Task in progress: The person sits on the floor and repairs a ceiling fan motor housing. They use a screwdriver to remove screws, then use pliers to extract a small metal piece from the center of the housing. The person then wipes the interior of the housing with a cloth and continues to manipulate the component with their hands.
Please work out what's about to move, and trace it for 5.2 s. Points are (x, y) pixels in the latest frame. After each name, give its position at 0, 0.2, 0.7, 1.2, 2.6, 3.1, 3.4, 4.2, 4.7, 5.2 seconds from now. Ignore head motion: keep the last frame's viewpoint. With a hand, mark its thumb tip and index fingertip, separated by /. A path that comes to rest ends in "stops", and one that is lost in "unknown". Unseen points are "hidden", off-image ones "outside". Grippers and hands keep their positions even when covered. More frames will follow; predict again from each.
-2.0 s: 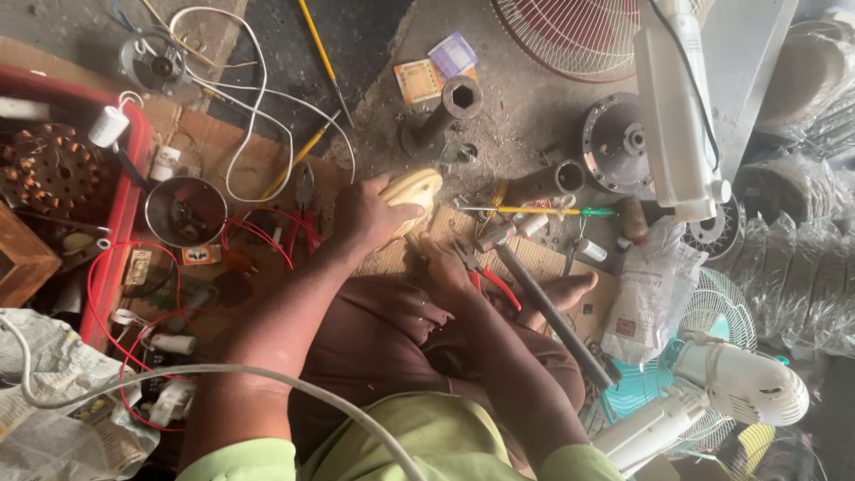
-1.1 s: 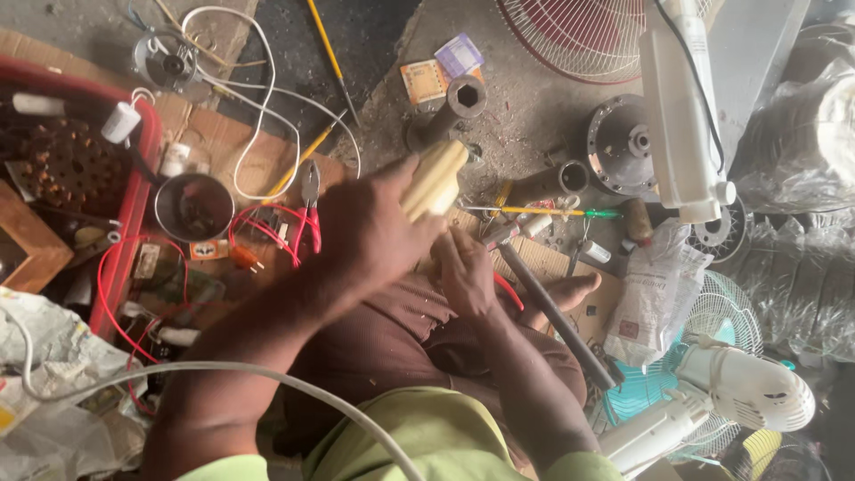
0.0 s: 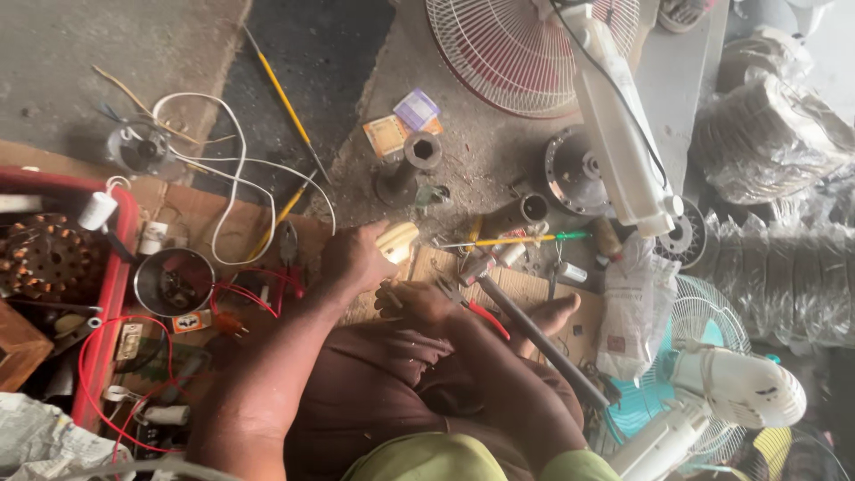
cream ceiling fan motor housing: (391, 243) (396, 251) (408, 252) (397, 233) (378, 266) (373, 263) (369, 257) (384, 254) (441, 304) (380, 268)
red-handled needle-nose pliers: (478, 311) (478, 311) (478, 311) (478, 311) (443, 301) (482, 295) (443, 286) (436, 264) stops
left hand: (397, 268)/(387, 220) (399, 278)/(394, 227) (417, 271)/(403, 229) (416, 252)/(378, 208) (377, 265)/(361, 251) (368, 258)/(371, 249) (372, 254)/(368, 240) (426, 231)/(416, 238) (477, 316)/(467, 327) (405, 266)/(405, 271)
right hand: (386, 276)/(371, 290) (377, 290)/(364, 301) (385, 305)/(385, 308) (434, 285)/(436, 269) (465, 321)/(466, 288) (458, 305)/(465, 285) (435, 309)/(452, 260) (419, 306)/(419, 297) (422, 252)/(420, 251) (486, 375)/(489, 368)

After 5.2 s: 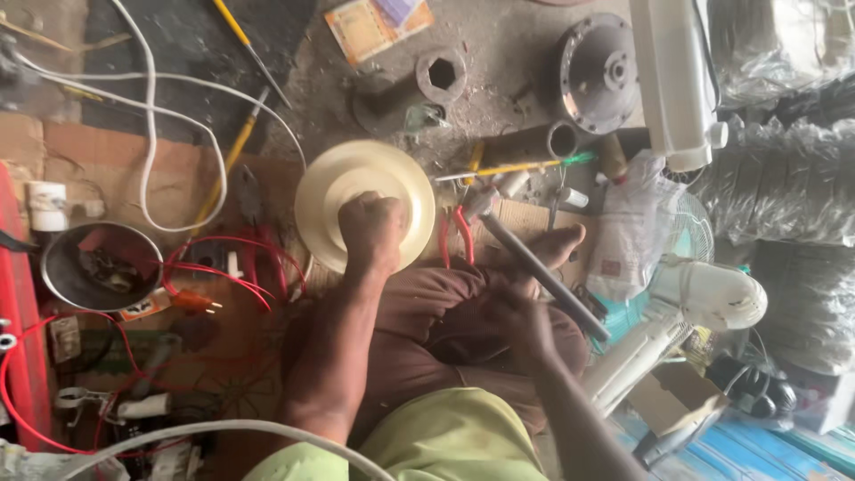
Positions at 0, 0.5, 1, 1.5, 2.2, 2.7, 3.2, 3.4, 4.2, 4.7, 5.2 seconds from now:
cream ceiling fan motor housing: (365, 207) (381, 212) (368, 211) (368, 212) (365, 203) (362, 205) (375, 209) stops
red-handled needle-nose pliers: (454, 223) (454, 223) (454, 223) (454, 223) (454, 222) (468, 218) (485, 267) stops
folded tan banknotes: hidden hidden hidden hidden hidden hidden hidden hidden (571, 51) (468, 214) (454, 212)
left hand: (395, 203)/(395, 209) (412, 210)/(404, 223) (408, 206)/(396, 224) (417, 202)/(401, 211) (394, 195)/(392, 203) (402, 188)/(398, 197) (415, 193)/(413, 206) (424, 191)/(415, 211) (429, 185)/(441, 185) (427, 193)/(434, 179) (420, 190)/(430, 187)
right hand: (485, 308)/(485, 299) (439, 226)/(461, 211) (434, 217)/(458, 209) (467, 228)/(475, 222) (454, 249)/(464, 198) (451, 244)/(458, 203) outside unknown

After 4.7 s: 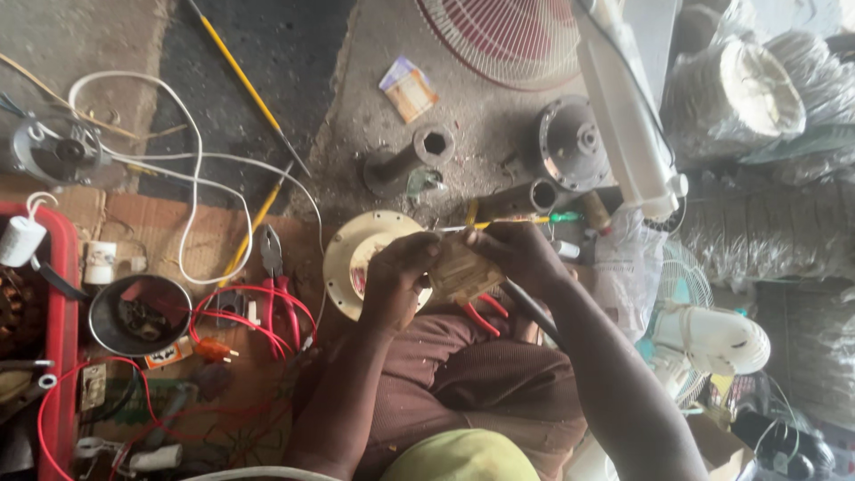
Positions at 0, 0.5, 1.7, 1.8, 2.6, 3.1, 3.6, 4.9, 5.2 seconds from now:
folded tan banknotes: (464, 265) (451, 263) (445, 243) (449, 243) (502, 310) (516, 303) (518, 316) (320, 360) (295, 400)
orange and purple banknotes: (407, 90) (407, 90) (407, 90) (407, 90) (407, 90) (422, 101) (456, 131) (304, 347) (284, 392)
left hand: (426, 247)/(433, 235) (420, 245)/(429, 242) (401, 230)/(430, 230) (398, 229)/(430, 226) (481, 290)/(483, 277) (497, 298)/(506, 287) (497, 301)/(508, 285) (300, 354)/(276, 352) (235, 452)/(193, 431)
right hand: (472, 238)/(469, 243) (478, 275)/(464, 252) (473, 269)/(466, 225) (477, 265)/(468, 225) (450, 121)/(456, 131) (412, 93)/(470, 88) (469, 134)/(464, 109) (450, 319)/(439, 307) (500, 290)/(492, 274)

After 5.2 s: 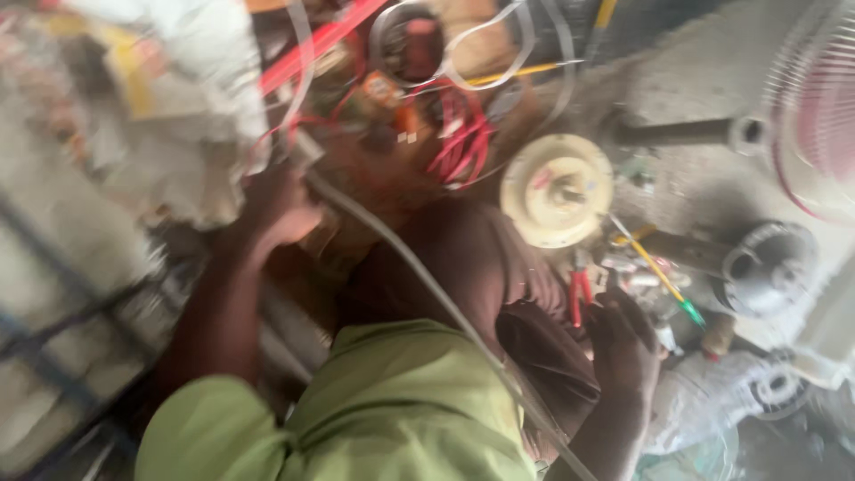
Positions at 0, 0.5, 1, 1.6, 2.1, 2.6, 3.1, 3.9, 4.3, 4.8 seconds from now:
cream ceiling fan motor housing: (557, 190) (553, 197) (535, 201) (547, 204) (537, 219) (542, 197) stops
green-handled screwdriver with yellow shaft: (660, 273) (660, 273) (651, 277) (658, 335) (744, 408) (756, 313) (746, 297) (743, 296) (770, 283) (770, 285)
folded tan banknotes: (402, 219) (337, 226) stops
orange and purple banknotes: (405, 205) (338, 225) stops
left hand: (322, 211)/(313, 170) (529, 188)/(505, 163) (522, 186)/(482, 169) (538, 203)/(520, 186) (544, 217)/(536, 182) (537, 189)/(517, 154) (530, 190)/(510, 159) (530, 191)/(510, 163) (535, 183)/(515, 151) (527, 189)/(505, 157)
right hand: (605, 310)/(609, 294) (619, 335)/(620, 332) (646, 277)/(644, 273) (614, 330)/(642, 326) (831, 433)/(812, 400) (767, 337)/outside (755, 327)/outside (835, 367)/(845, 353) (824, 310)/(795, 307) (806, 333)/outside

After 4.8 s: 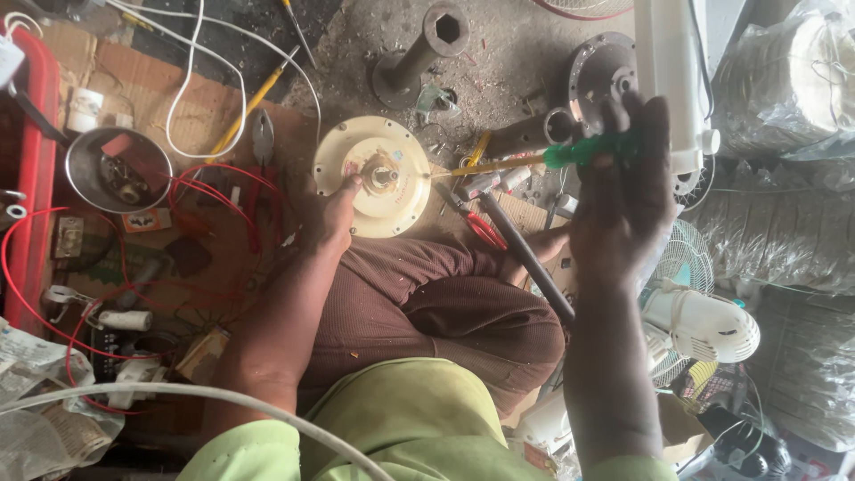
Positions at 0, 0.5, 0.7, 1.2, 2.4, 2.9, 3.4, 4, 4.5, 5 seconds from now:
cream ceiling fan motor housing: (373, 176) (371, 177) (372, 178) (370, 179) (367, 148) (349, 136) (338, 157) (344, 123) (347, 142) (336, 141)
green-handled screwdriver with yellow shaft: (534, 159) (530, 164) (534, 164) (538, 168) (468, 366) stops
left hand: (359, 175)/(323, 160) (358, 175)/(327, 164) (357, 176)/(332, 165) (358, 175)/(337, 166) (370, 172)/(354, 123) (361, 160)/(332, 111) (349, 207)/(316, 170) (360, 200)/(317, 140) (358, 183)/(326, 143) (339, 186)/(306, 129)
right hand: (613, 159)/(649, 119) (586, 173)/(610, 133) (616, 169)/(616, 143) (596, 173)/(631, 146) (385, 205)/(389, 194) (367, 194)/(358, 172) (372, 176)/(357, 180) (396, 161)/(380, 155) (366, 174)/(358, 175) (353, 179)/(346, 190)

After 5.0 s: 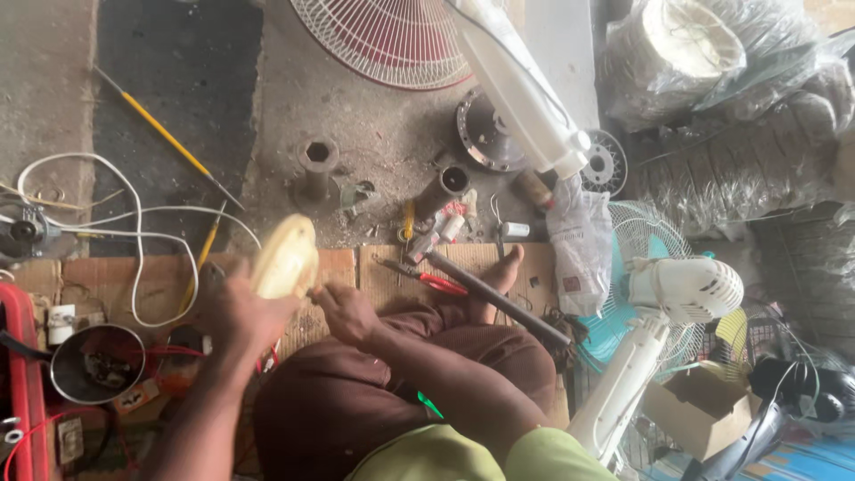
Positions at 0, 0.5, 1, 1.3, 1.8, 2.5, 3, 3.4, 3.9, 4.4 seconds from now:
cream ceiling fan motor housing: (285, 261) (288, 269) (298, 258) (298, 257) (294, 257) (292, 257) (303, 243) stops
left hand: (297, 299)/(254, 262) (294, 299)/(254, 262) (306, 285)/(280, 260) (301, 287)/(278, 262) (302, 287)/(265, 262) (301, 287)/(267, 252) (322, 277)/(283, 250) (312, 280)/(284, 254) (314, 275)/(284, 253) (317, 274)/(278, 247)
right hand: (310, 286)/(311, 297) (307, 303)/(305, 297) (333, 273)/(329, 283) (321, 290)/(334, 292) (323, 274)/(329, 294) (330, 272)/(326, 296) (338, 271)/(336, 279) (325, 269)/(335, 276) (354, 272)/(357, 276) (347, 272)/(349, 286)

